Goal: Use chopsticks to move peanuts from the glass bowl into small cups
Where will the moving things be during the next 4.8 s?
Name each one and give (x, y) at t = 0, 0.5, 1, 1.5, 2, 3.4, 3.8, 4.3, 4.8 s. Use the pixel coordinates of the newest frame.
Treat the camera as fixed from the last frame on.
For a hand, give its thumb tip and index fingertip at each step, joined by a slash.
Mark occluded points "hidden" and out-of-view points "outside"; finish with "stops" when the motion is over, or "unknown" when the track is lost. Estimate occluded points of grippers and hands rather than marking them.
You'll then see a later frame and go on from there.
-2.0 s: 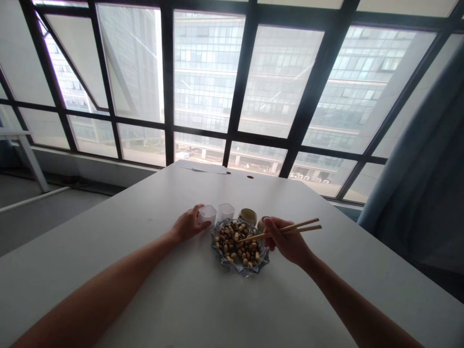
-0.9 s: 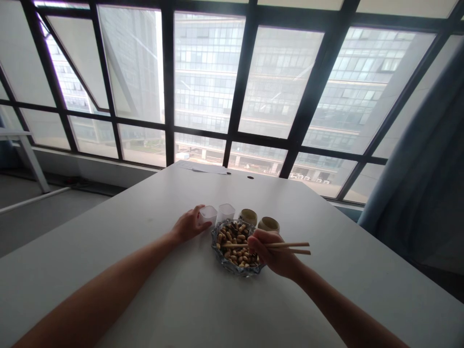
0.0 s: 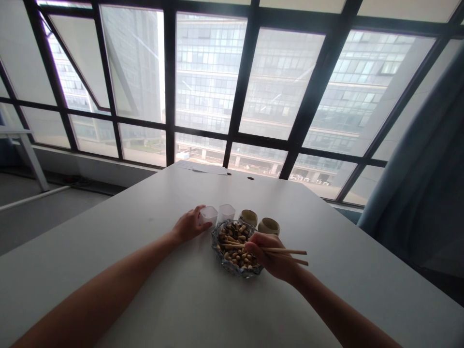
pair of wooden chopsticks: (265, 251) (268, 247) (291, 218) (283, 237) (312, 219) (276, 225) (268, 234) (275, 234) (281, 226)
right hand: (247, 244)/(255, 256) (250, 240)/(255, 255) (290, 204)/(281, 214) (270, 234)/(271, 238) (305, 200)/(296, 209) (264, 215)/(264, 230) (254, 227)/(261, 239) (262, 222)/(269, 240) (274, 209)/(274, 228)

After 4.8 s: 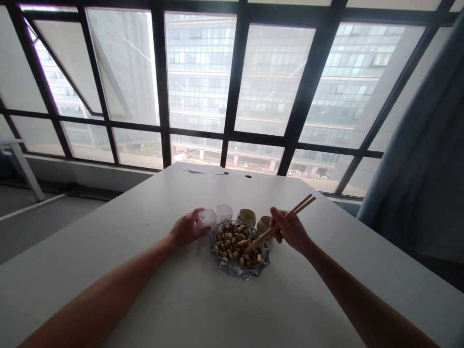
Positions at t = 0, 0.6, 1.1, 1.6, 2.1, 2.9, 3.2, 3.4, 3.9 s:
pair of wooden chopsticks: (279, 224) (282, 222) (278, 224) (281, 229) (276, 234) (281, 223) (287, 211) (290, 210) (300, 232)
right hand: (271, 207)/(272, 227) (273, 208)/(274, 226) (262, 215)/(267, 231) (268, 214)/(270, 235) (254, 230)/(267, 245) (264, 213)/(268, 229) (286, 195)/(280, 209) (288, 194)/(281, 208) (273, 218)/(279, 230)

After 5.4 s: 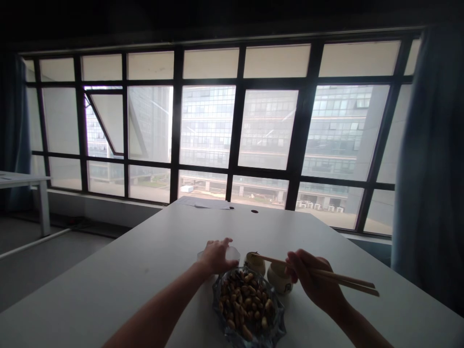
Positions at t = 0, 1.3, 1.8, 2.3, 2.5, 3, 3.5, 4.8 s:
pair of wooden chopsticks: (312, 272) (290, 280) (295, 281) (285, 278) (290, 276) (292, 293) (281, 300) (296, 340)
left hand: (237, 264)/(232, 242) (239, 268)/(243, 244) (235, 260)/(233, 244) (214, 258)/(209, 245) (211, 268)/(206, 251) (211, 271)/(205, 251) stops
right hand: (286, 256)/(289, 274) (270, 267)/(269, 277) (284, 253)/(287, 281) (272, 260)/(276, 280) (274, 259)/(280, 281) (278, 266)/(285, 292) (259, 289)/(279, 311) (288, 324)/(285, 337)

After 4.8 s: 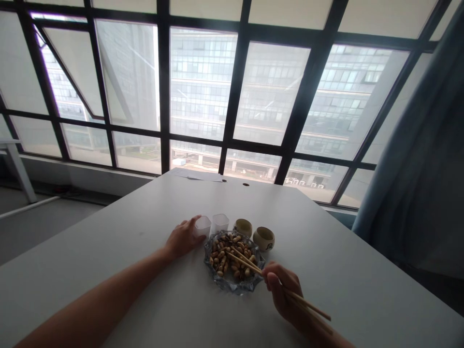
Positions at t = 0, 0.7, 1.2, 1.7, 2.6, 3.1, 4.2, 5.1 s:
pair of wooden chopsticks: (274, 281) (271, 294) (270, 301) (277, 295) (279, 264) (286, 262) (284, 277) (279, 277)
right hand: (269, 271)/(265, 280) (258, 285)/(260, 292) (254, 291)/(261, 304) (264, 280)/(269, 294) (271, 249)/(267, 263) (286, 246)/(279, 255) (273, 260)/(273, 275) (269, 261)/(269, 278)

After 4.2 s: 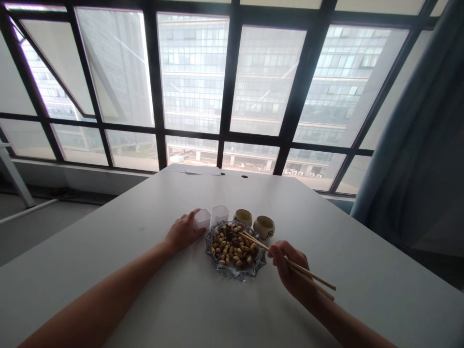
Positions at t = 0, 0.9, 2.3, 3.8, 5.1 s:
pair of wooden chopsticks: (284, 260) (279, 260) (282, 242) (282, 251) (271, 227)
right hand: (272, 245)/(273, 259) (269, 246)/(270, 262) (283, 230)/(279, 241) (282, 235)/(274, 246) (261, 215)/(260, 230)

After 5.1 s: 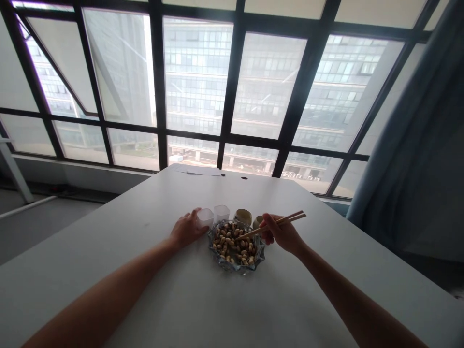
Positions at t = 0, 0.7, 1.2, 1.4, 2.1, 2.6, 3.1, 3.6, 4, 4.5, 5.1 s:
pair of wooden chopsticks: (271, 226) (272, 227) (254, 218) (260, 210) (262, 212) (260, 214) (259, 211) (256, 209) stops
right hand: (262, 214)/(261, 229) (256, 218)/(264, 232) (237, 216)/(254, 225) (245, 202)/(256, 214) (249, 207)/(259, 218) (247, 210)/(258, 217) (245, 209)/(256, 216) (242, 211)/(251, 217) (240, 213)/(249, 218) (239, 214)/(249, 219) (238, 216)/(248, 222)

